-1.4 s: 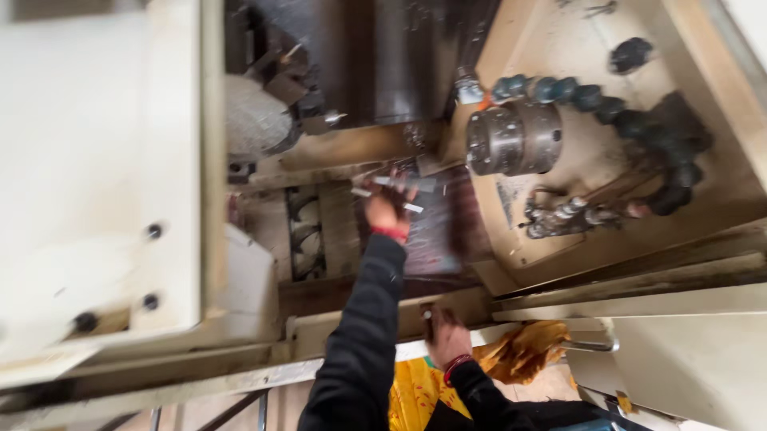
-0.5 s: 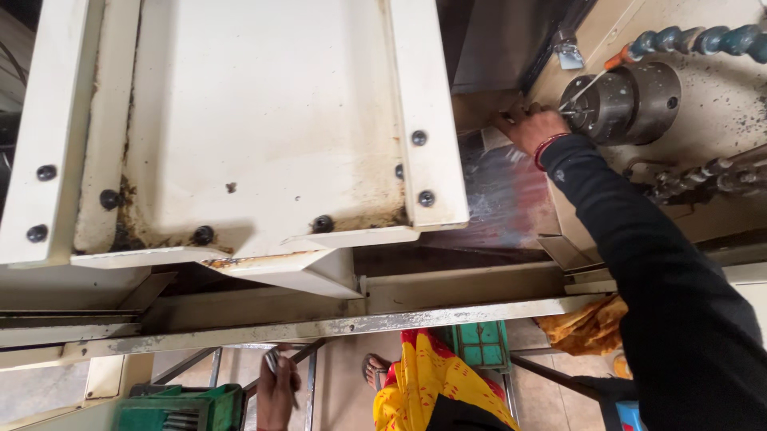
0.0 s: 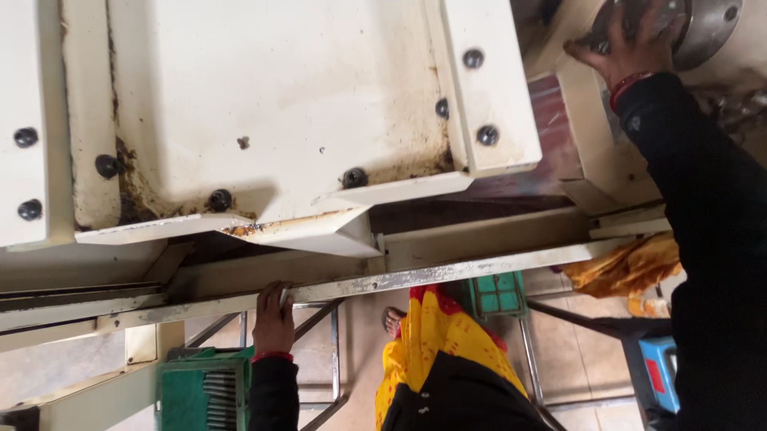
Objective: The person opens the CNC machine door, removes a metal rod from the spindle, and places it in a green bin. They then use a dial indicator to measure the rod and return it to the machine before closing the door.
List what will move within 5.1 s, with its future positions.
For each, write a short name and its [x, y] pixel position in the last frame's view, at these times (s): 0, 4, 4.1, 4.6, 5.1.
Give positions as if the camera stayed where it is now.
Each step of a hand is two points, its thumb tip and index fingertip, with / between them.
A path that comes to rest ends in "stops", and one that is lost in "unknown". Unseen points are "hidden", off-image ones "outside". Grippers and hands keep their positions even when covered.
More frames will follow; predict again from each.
cream sliding machine door with windows and warning labels: hidden outside outside [25, 284] [73, 279]
cream sliding machine door with splattered windows: hidden [634, 208] [636, 199] [654, 213] [387, 324]
orange rag: [621, 267] [589, 248] [579, 251] [487, 273] [396, 279]
shiny machined steel rod: [285, 296] [160, 288] [192, 286] [323, 265] [335, 331]
shiny machined steel rod: [282, 298] [152, 295] [187, 293] [317, 273] [332, 336]
left hand: [289, 297]/[283, 281] [178, 266]/[180, 262] [214, 266]/[217, 262] [347, 258]/[346, 250] [349, 327]/[349, 325]
right hand: [606, 79]/[566, 33] [698, 169]/[675, 174] [682, 173]/[659, 178] [505, 209]/[508, 200] [454, 257]/[452, 244]

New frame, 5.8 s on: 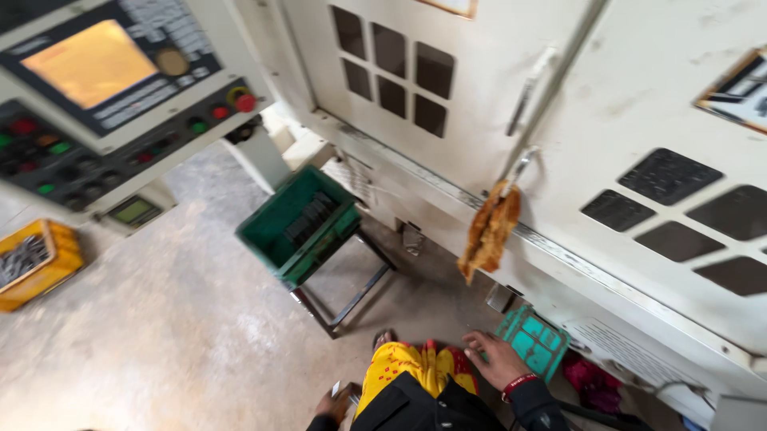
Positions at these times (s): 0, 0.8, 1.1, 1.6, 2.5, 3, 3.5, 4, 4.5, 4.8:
shiny machined steel rod: [351, 395] [307, 372] [291, 363] [301, 357] [321, 346] [320, 349] [319, 353] [316, 346] [326, 336] [328, 306]
left hand: [361, 383]/[352, 382] [332, 366]/[324, 367] [321, 344]/[316, 344] [326, 337]/[324, 335] [341, 341]/[337, 339] [340, 346]/[339, 341] [330, 354]/[338, 344] [333, 344]/[336, 340] [340, 339]/[345, 333] [349, 301]/[347, 307]
right hand: [468, 350]/[468, 339] [543, 143]/[550, 129] [523, 153]/[532, 147] [532, 161]/[541, 154] [533, 165]/[546, 136] [549, 169]/[545, 136] [553, 171]/[549, 138] [546, 172]/[551, 145] [538, 175]/[552, 147] [529, 174]/[548, 146]

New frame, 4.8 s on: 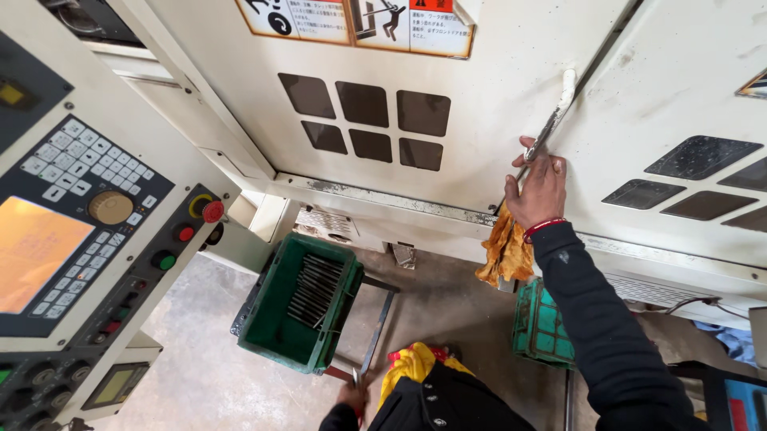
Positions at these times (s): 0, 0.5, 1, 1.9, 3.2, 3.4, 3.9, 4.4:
shiny machined steel rod: [357, 378] [422, 283] [552, 285] outside outside outside outside outside
shiny machined steel rod: hidden [412, 284] [531, 277] [433, 159] [448, 175] [449, 174] [441, 172] [449, 176]
left hand: [376, 363]/[376, 369] [405, 265]/[414, 255] [485, 288]/[480, 250] [459, 157]/[458, 148] [479, 160]/[469, 159] [480, 159]/[470, 159] [472, 157]/[463, 149] [481, 161]/[470, 159]
right hand: [513, 181]/[525, 150] [442, 276]/[446, 256] [534, 303]/[530, 303] outside/[591, 425] outside outside outside outside

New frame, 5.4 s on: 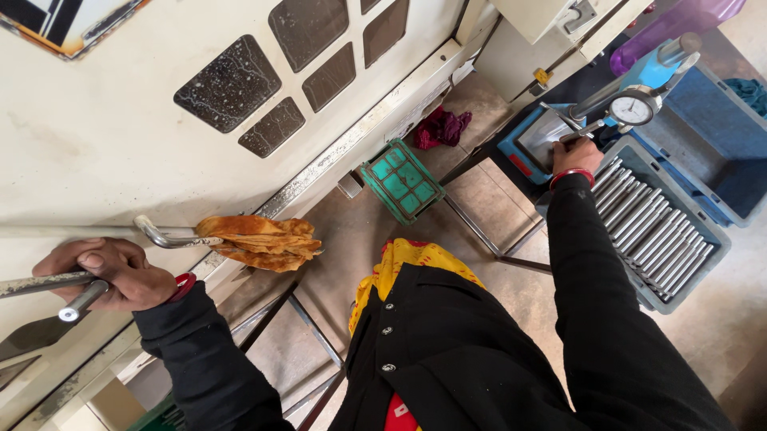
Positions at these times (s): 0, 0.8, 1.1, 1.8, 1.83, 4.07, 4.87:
shiny machined steel rod: [582, 132] [580, 132] [576, 133] [564, 150] [565, 149] [586, 136] [582, 136]
shiny machined steel rod: [88, 298] [87, 295] [84, 295] [83, 298] [83, 299] hidden [56, 317]
right hand: [554, 139]/[564, 139] [551, 139]/[564, 141] [551, 139]/[564, 141] [544, 153]/[557, 153] [545, 152]/[558, 152] [557, 140]/[569, 143] [556, 137]/[567, 138]

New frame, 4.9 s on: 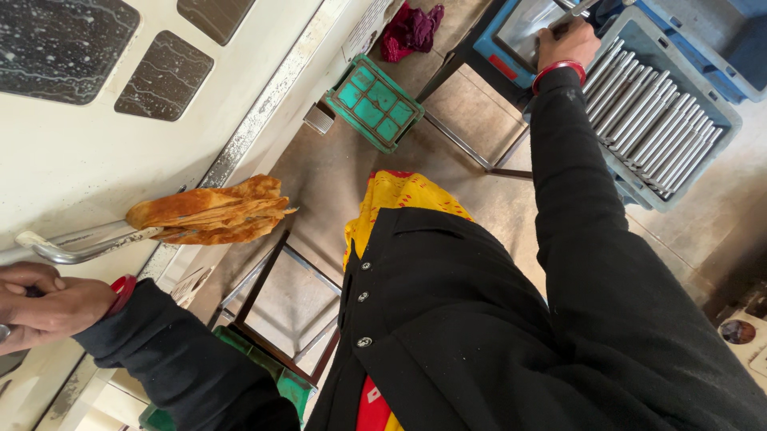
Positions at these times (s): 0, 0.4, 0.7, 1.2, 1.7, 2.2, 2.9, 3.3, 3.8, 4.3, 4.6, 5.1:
shiny machined steel rod: [575, 13] [572, 10] [569, 6] [559, 43] [555, 41] [559, 40] [577, 24] [587, 12] [586, 11] [589, 6] stops
shiny machined steel rod: [4, 333] outside outside [8, 321] [20, 312] [22, 314] hidden hidden [29, 324] [22, 332] stops
left hand: [5, 285]/outside outside outside [5, 277]/[3, 275] [11, 274]/[14, 263] [2, 287]/[34, 275] [45, 273]/[58, 280] [23, 286]/[67, 280] [20, 288]/[60, 277] outside/[17, 268] [8, 280]/[5, 267] [9, 277]/[13, 269]
right hand: [544, 20]/[557, 19] [543, 17]/[557, 16] [543, 9]/[557, 9] [570, 52]/[573, 52] [555, 39]/[568, 37] [536, 52]/[541, 46] [545, 35]/[555, 30] [550, 29]/[562, 24] [551, 25]/[562, 21] [554, 18]/[564, 17] stops

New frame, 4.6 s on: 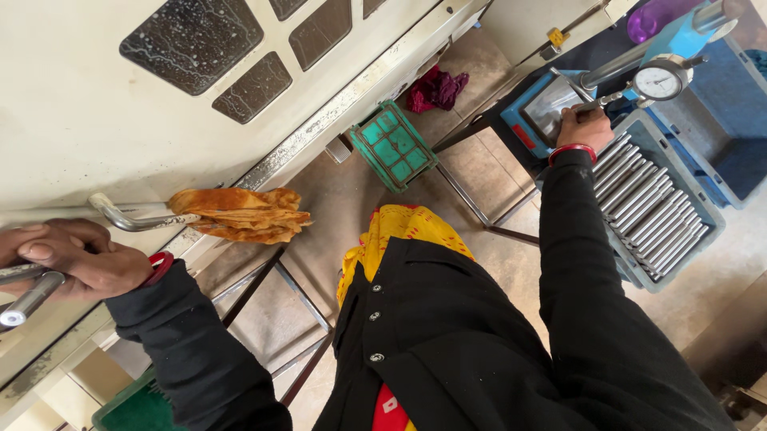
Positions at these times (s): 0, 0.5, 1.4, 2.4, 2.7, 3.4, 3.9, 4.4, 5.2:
shiny machined steel rod: [596, 103] [596, 101] [583, 108] [403, 184] [320, 276] [339, 299] [353, 295] [255, 378] [187, 373]
shiny machined steel rod: [35, 297] [35, 295] [34, 294] [249, 262] [319, 268] [334, 306] [350, 302] [257, 385] [191, 382]
left hand: [37, 244]/[35, 232] [38, 241]/[40, 235] [35, 241]/[34, 229] [212, 248]/[227, 238] [296, 262]/[313, 249] [332, 294]/[331, 278] [341, 294]/[334, 283] [240, 381]/[237, 376] [163, 389]/[169, 368]
right hand: [566, 105]/[574, 108] [567, 102]/[574, 105] [554, 113]/[564, 113] [382, 198]/[376, 192] [326, 271]/[293, 275] [363, 248]/[352, 244] [297, 169]/[281, 158] [207, 139]/[215, 145] [220, 132]/[227, 141]

